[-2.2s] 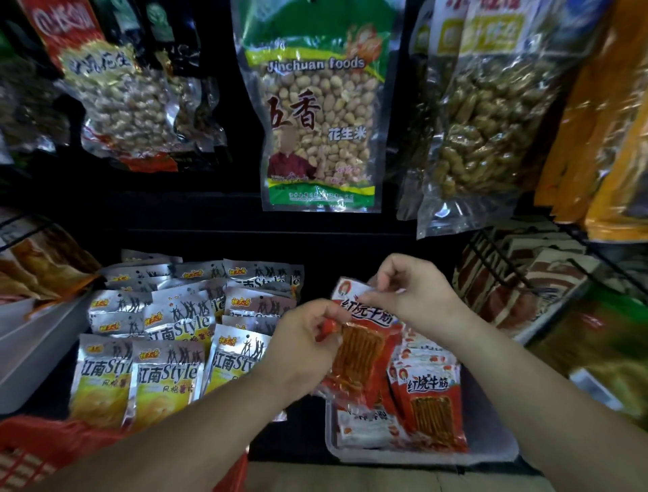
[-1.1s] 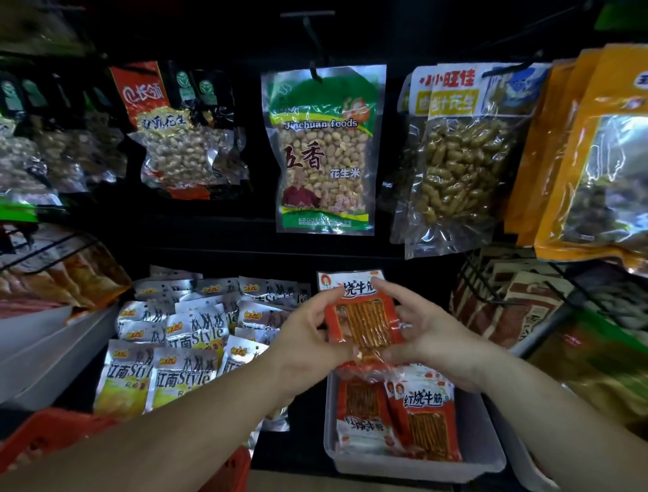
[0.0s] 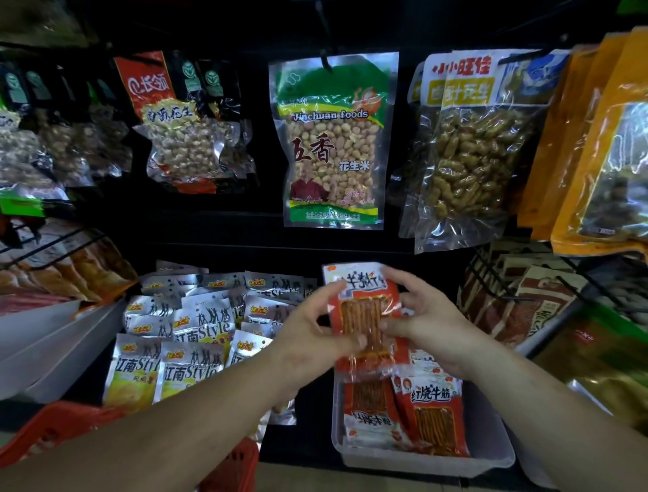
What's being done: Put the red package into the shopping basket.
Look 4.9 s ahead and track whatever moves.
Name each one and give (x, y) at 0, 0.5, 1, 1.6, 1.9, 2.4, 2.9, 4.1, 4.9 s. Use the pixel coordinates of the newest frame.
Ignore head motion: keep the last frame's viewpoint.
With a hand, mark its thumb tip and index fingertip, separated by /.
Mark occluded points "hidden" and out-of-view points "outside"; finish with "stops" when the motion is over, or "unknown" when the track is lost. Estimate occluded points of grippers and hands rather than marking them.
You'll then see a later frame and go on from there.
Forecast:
red snack packet with white top: (364, 320) (360, 306) (363, 347) (367, 349) (363, 349) (361, 345) (347, 362) (393, 334) (391, 367)
left hand: (362, 342)/(351, 283) (377, 334)/(371, 294) (354, 357)/(365, 319) (353, 355)/(348, 335) (354, 355)/(347, 334) (338, 351)/(340, 324) (338, 341)/(342, 323) (384, 372)/(388, 302) (373, 338)/(372, 305)
right hand: (380, 328)/(379, 271) (373, 320)/(370, 261) (378, 324)/(378, 312) (383, 378)/(377, 375) (377, 356)/(366, 349) (373, 335)/(367, 332) (347, 317)/(358, 314) (409, 408)/(396, 313) (406, 346)/(404, 289)

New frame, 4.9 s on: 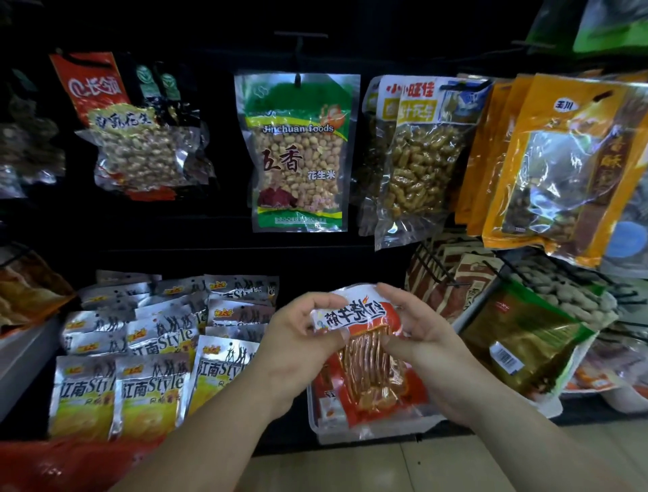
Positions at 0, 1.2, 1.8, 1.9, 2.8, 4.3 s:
red snack packet with white top: (369, 355) (368, 321) (368, 331) (369, 333) (332, 330) (324, 313)
left hand: (351, 332)/(349, 303) (347, 343)/(343, 299) (348, 340)/(348, 304) (349, 338)/(352, 301) (319, 339)/(323, 320) (314, 320)/(311, 307)
right hand: (379, 335)/(374, 287) (374, 348)/(365, 295) (388, 317)/(410, 270) (381, 312)/(384, 292) (331, 362)/(325, 360) (329, 299)/(328, 292)

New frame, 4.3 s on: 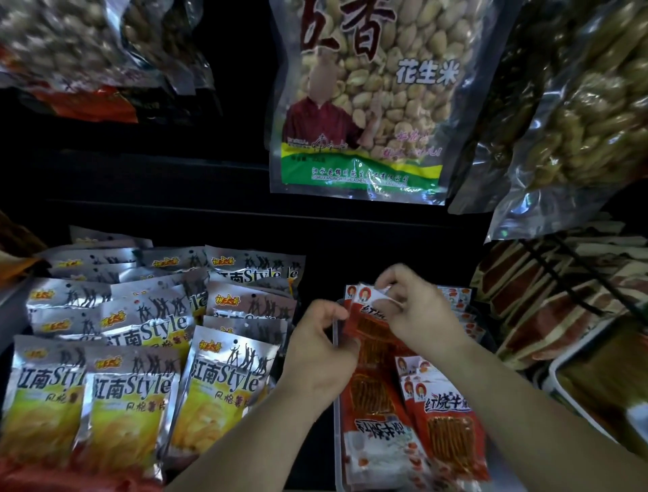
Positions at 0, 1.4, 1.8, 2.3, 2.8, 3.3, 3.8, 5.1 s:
red snack packet with white top: (371, 325) (492, 399) (486, 390) (523, 434) (506, 408) (512, 378) (470, 380) (376, 347)
left hand: (356, 335)/(353, 317) (449, 432)/(464, 342) (460, 447)/(464, 342) (460, 394)/(476, 377) (481, 409)/(469, 319) (463, 386)/(468, 331) (440, 375)/(453, 360) (360, 360)/(360, 325)
right hand: (377, 302)/(378, 293) (503, 466)/(493, 342) (487, 438)/(483, 335) (527, 375)/(520, 322) (519, 390)/(521, 334) (509, 437)/(506, 326) (464, 433)/(481, 316) (383, 371)/(374, 376)

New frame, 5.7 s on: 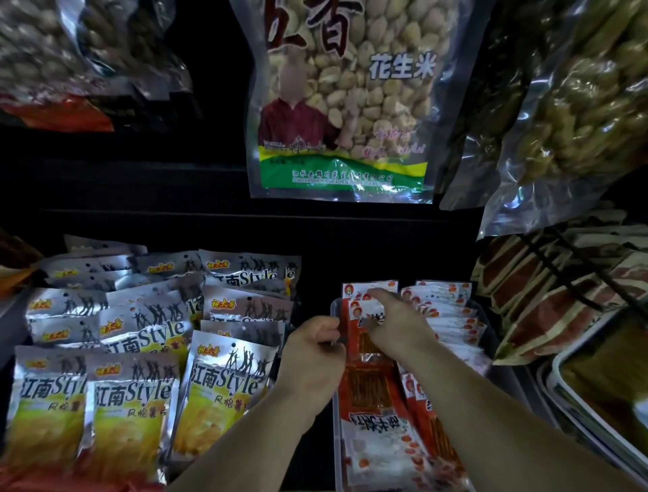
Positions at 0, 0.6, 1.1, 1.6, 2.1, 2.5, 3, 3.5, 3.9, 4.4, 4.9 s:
red snack packet with white top: (362, 327) (365, 327) (388, 388) (466, 471) (482, 462) (432, 409) (467, 463) (465, 429) (450, 389) (429, 353) (419, 392)
left hand: (343, 344)/(347, 323) (337, 340)/(343, 322) (376, 361)/(382, 338) (446, 427)/(456, 343) (428, 467)/(433, 359) (417, 452)/(428, 354) (411, 407)/(405, 357) (421, 455)/(442, 369) (410, 411)/(419, 351) (472, 398)/(461, 316) (375, 387)/(416, 368)
right hand: (363, 319)/(366, 289) (386, 302)/(382, 306) (396, 311)/(410, 310) (480, 372)/(480, 319) outside/(492, 345) (447, 416)/(466, 330) (476, 396)/(472, 334) (462, 401)/(481, 329) (464, 434)/(458, 339) (440, 463)/(458, 313) (436, 343)/(443, 340)

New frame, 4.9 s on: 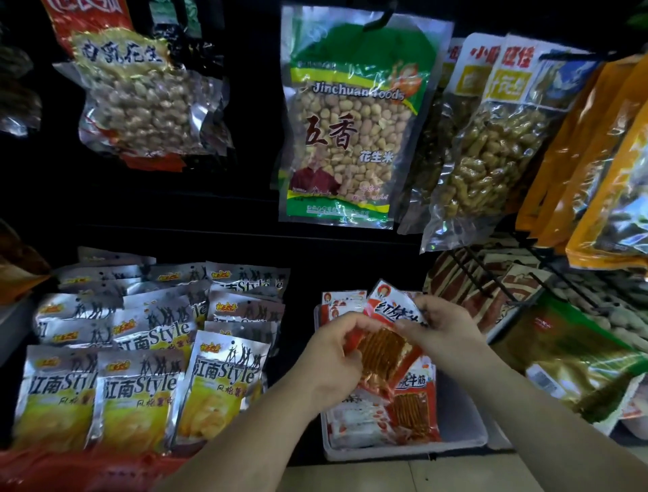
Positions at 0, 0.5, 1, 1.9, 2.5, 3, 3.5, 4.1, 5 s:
red snack packet with white top: (384, 343) (344, 328) (344, 324) (352, 339) (355, 354) (355, 332) (351, 314) (362, 345) (359, 328)
left hand: (355, 350)/(382, 333) (324, 341)/(321, 314) (336, 337)/(333, 316) (340, 335)/(343, 321) (339, 343)/(340, 312) (361, 354)/(345, 306) (355, 356)/(360, 327) (354, 347)/(352, 310) (359, 358)/(354, 317)
right hand: (394, 321)/(399, 319) (345, 372)/(342, 373) (351, 326)/(350, 298) (347, 303)/(351, 299) (360, 332)/(352, 303) (365, 363)/(354, 308) (360, 316)/(356, 288) (369, 334)/(364, 295) (371, 360)/(364, 295)

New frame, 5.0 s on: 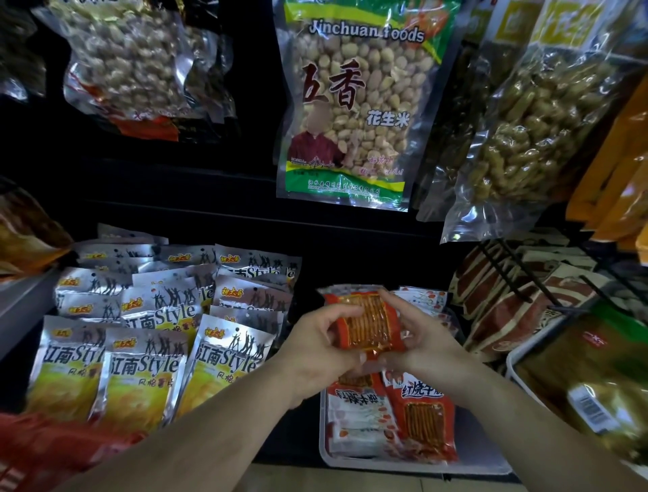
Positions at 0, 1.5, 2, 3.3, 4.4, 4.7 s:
red snack packet with white top: (366, 325) (356, 331) (345, 314) (352, 350) (361, 316) (382, 344)
left hand: (364, 359)/(363, 311) (339, 344)/(338, 323) (338, 326)/(331, 312) (342, 337)/(336, 294) (367, 347)/(377, 321) (357, 335)/(360, 320)
right hand: (379, 362)/(376, 288) (357, 353)/(351, 354) (360, 323)/(367, 290) (363, 337)/(351, 307) (377, 312)/(372, 275) (395, 308)/(394, 260)

